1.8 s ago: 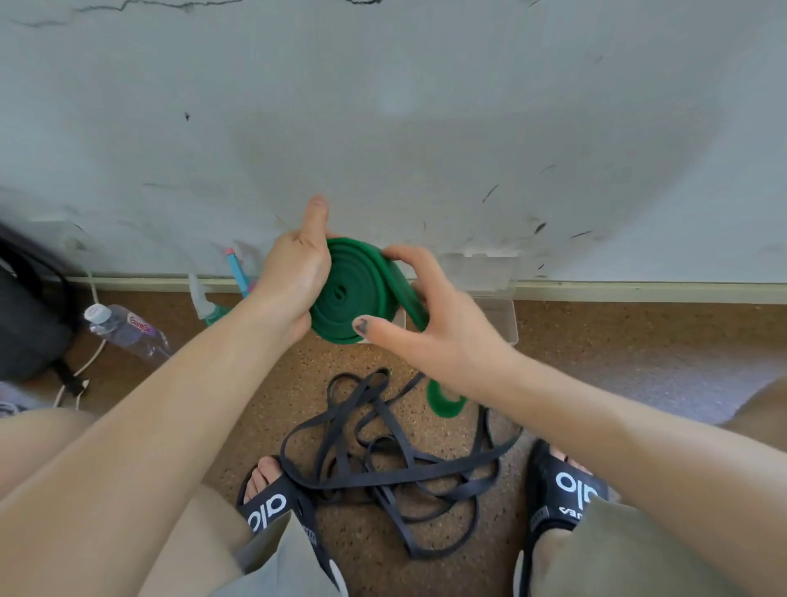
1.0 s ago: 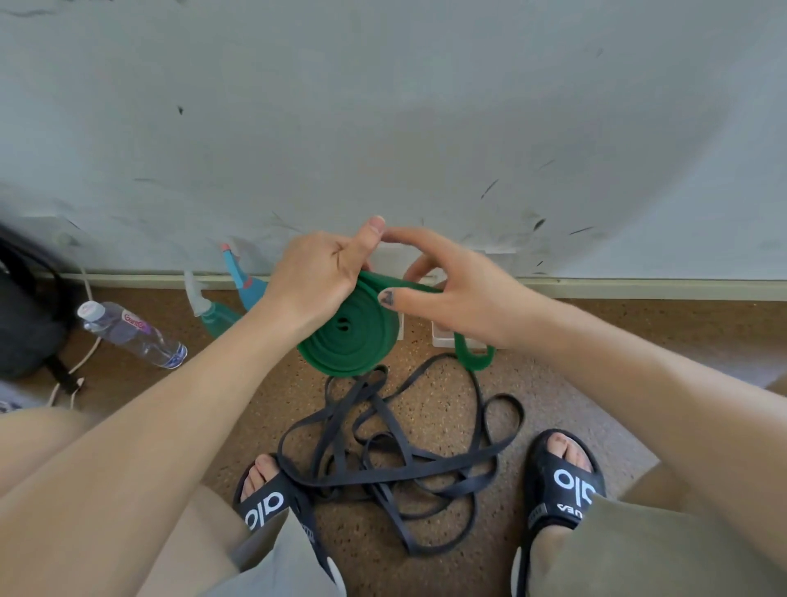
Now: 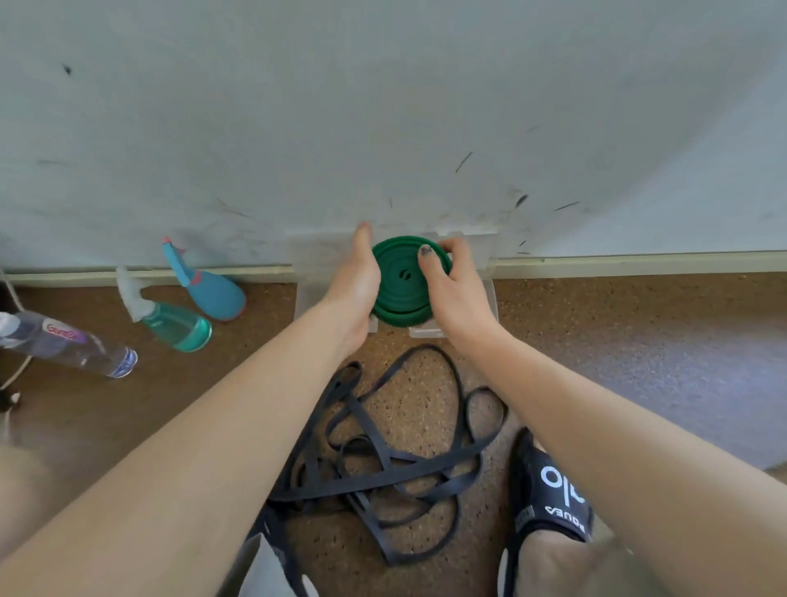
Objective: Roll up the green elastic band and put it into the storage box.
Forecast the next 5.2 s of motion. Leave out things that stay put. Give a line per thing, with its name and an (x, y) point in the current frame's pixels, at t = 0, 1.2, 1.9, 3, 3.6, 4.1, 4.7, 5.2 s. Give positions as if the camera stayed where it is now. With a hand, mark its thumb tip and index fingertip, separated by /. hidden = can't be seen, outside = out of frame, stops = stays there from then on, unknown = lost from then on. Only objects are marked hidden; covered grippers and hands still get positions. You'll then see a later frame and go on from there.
green elastic band: (405, 281) (448, 303) (450, 303) (454, 307) (451, 307) stops
left hand: (367, 218)/(390, 262) (444, 319)/(431, 285) (456, 322)/(437, 291) (436, 320)/(440, 297) (438, 320)/(440, 293) (438, 319)/(438, 294) (435, 319)/(439, 294) (434, 330)/(430, 281)
right hand: (427, 244)/(428, 251) (465, 282)/(462, 283) (464, 286)/(465, 290) (463, 296)/(464, 292) (480, 311)/(474, 294) (484, 310)/(478, 306) (473, 323)/(478, 296) (472, 314)/(477, 285)

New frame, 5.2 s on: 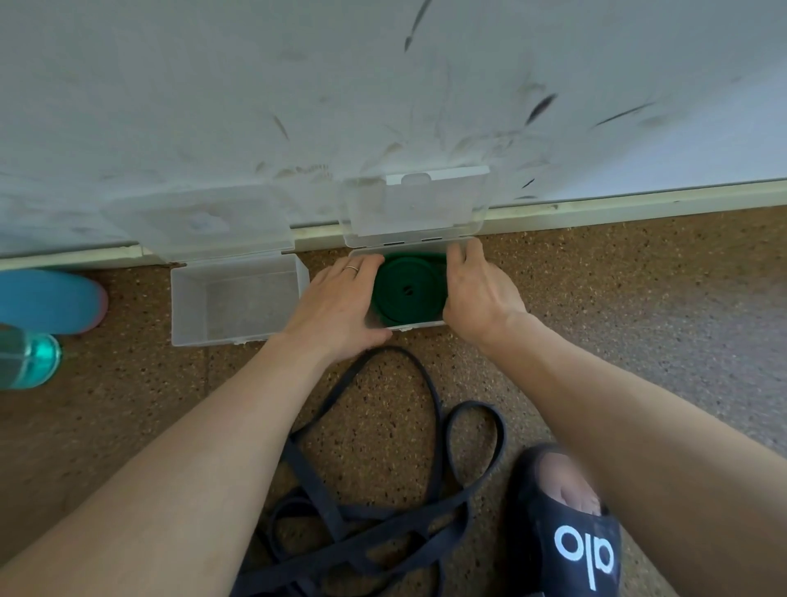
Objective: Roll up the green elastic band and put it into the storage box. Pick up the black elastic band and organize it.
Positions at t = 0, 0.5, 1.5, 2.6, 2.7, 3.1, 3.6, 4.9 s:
green elastic band: (409, 289) (408, 288) (412, 287) (413, 307) stops
black elastic band: (369, 532) (369, 532) (369, 532) (369, 532) (369, 532) (379, 544) outside outside
left hand: (395, 332)/(384, 252) (398, 327)/(397, 258) (399, 326)/(394, 265) (331, 480)/(333, 440) (335, 499)/(337, 456) (392, 527)/(379, 423) unknown
right hand: (451, 300)/(456, 253) (440, 274)/(435, 257) (461, 293)/(463, 282) (436, 423)/(437, 378) (460, 444)/(446, 391) (431, 448)/(440, 448) unknown

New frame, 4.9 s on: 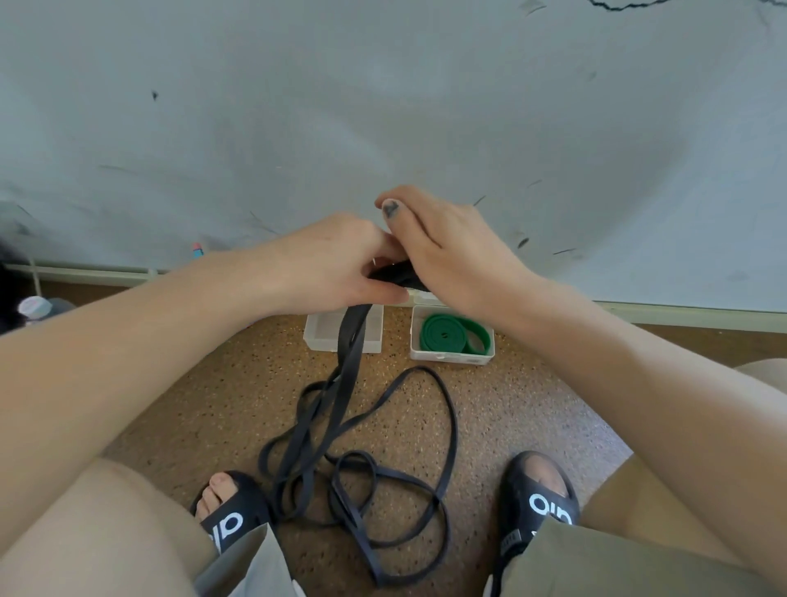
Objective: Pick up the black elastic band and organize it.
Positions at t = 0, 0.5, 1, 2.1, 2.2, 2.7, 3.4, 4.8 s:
black elastic band: (352, 338) (370, 335) (360, 281) (370, 281) (379, 268) (387, 246) (408, 248) (393, 258)
left hand: (409, 295)/(403, 285) (424, 301)/(435, 262) (397, 289)/(386, 278) (393, 305)/(410, 271) (388, 300)/(400, 280) (404, 269)/(386, 270) (422, 290)/(402, 308) (394, 273)/(372, 262)
right hand: (395, 207)/(382, 227) (395, 202)/(401, 264) (470, 150)/(483, 165) (443, 148)/(447, 155) (473, 137)/(480, 143) (470, 148)/(465, 155) (446, 152)/(431, 162) (388, 265)/(402, 257)

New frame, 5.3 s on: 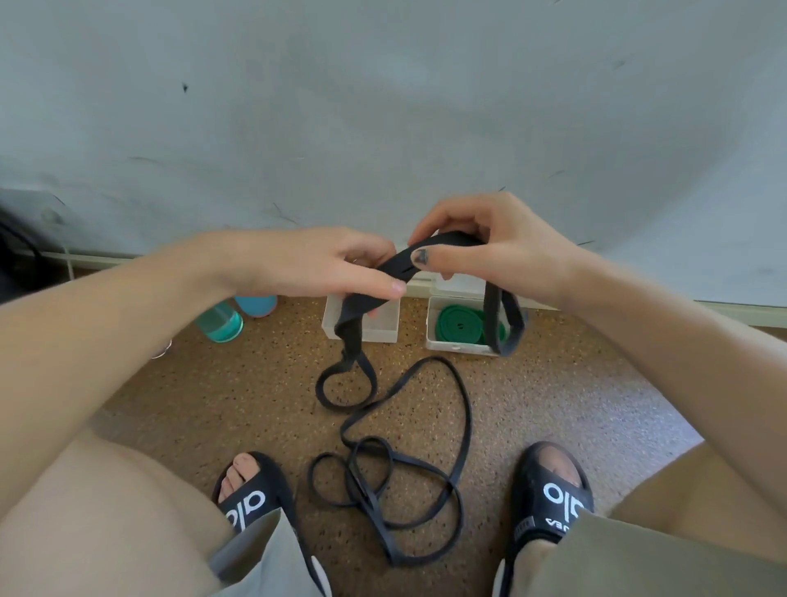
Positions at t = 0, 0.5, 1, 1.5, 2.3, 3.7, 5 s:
black elastic band: (406, 262) (405, 240) (421, 228) (429, 220) (409, 254) (422, 236) (411, 261)
left hand: (413, 286)/(400, 295) (413, 284)/(403, 266) (425, 278)/(404, 300) (395, 276)/(403, 289) (400, 255)/(396, 264) (404, 297)/(395, 290) (424, 299)/(418, 271)
right hand: (421, 257)/(415, 251) (429, 237)/(430, 217) (446, 205)/(455, 191) (475, 189)/(485, 177) (421, 245)/(417, 271) (449, 232)/(454, 221) (416, 243)/(447, 277)

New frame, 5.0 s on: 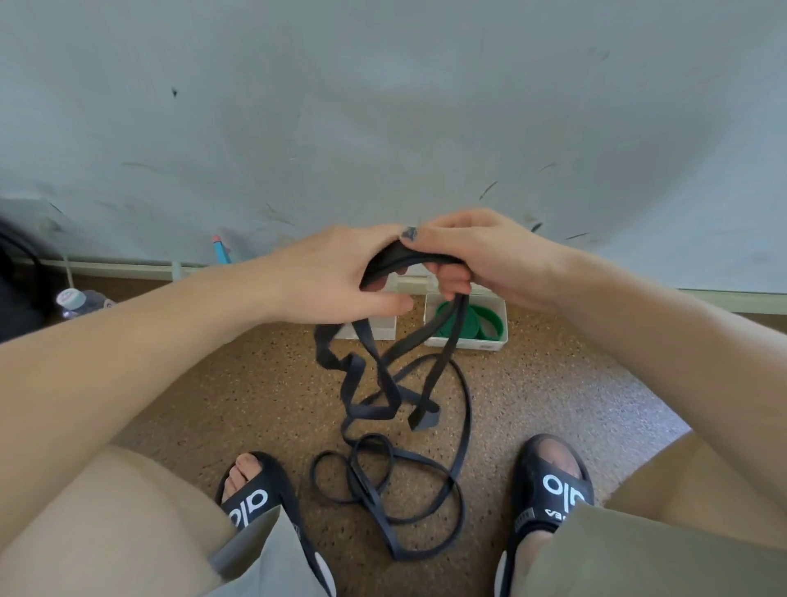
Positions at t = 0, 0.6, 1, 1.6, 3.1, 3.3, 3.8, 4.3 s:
black elastic band: (400, 259) (405, 263) (414, 244) (421, 239) (439, 257) (440, 256) (470, 301) (439, 362)
left hand: (414, 295)/(408, 268) (405, 306)/(391, 287) (407, 283)/(393, 276) (380, 297)/(368, 296) (385, 316)/(377, 303) (373, 317)/(363, 312) (372, 305)/(355, 299) (394, 326)/(389, 307)
right hand: (404, 240)/(435, 273) (425, 231)/(453, 260) (438, 208)/(475, 238) (449, 197)/(480, 225) (418, 223)/(431, 229) (419, 245)/(438, 247) (441, 260)/(454, 299) (380, 284)/(385, 303)

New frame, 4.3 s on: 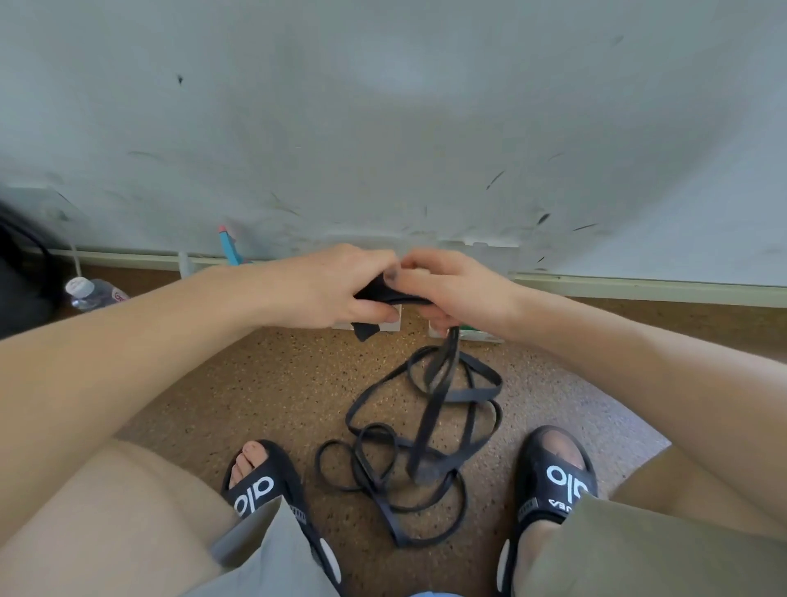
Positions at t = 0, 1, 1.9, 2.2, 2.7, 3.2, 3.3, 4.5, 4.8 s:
black elastic band: (445, 351) (495, 296) (514, 284) (526, 275) (523, 285) (517, 287) (513, 294) (447, 295) (386, 307)
left hand: (400, 314)/(396, 296) (377, 292)/(378, 280) (331, 227)/(331, 221) (321, 245)/(341, 234) (350, 206)/(362, 206) (328, 293)/(323, 257) (335, 296)/(332, 252) (378, 194)/(362, 220) (387, 207)/(386, 219)
right hand: (387, 273)/(391, 291) (436, 231)/(419, 259) (464, 212)/(456, 234) (480, 198)/(476, 219) (475, 220)/(473, 239) (469, 213)/(467, 233) (460, 214)/(460, 236) (437, 268)/(424, 266) (399, 255)/(390, 214)

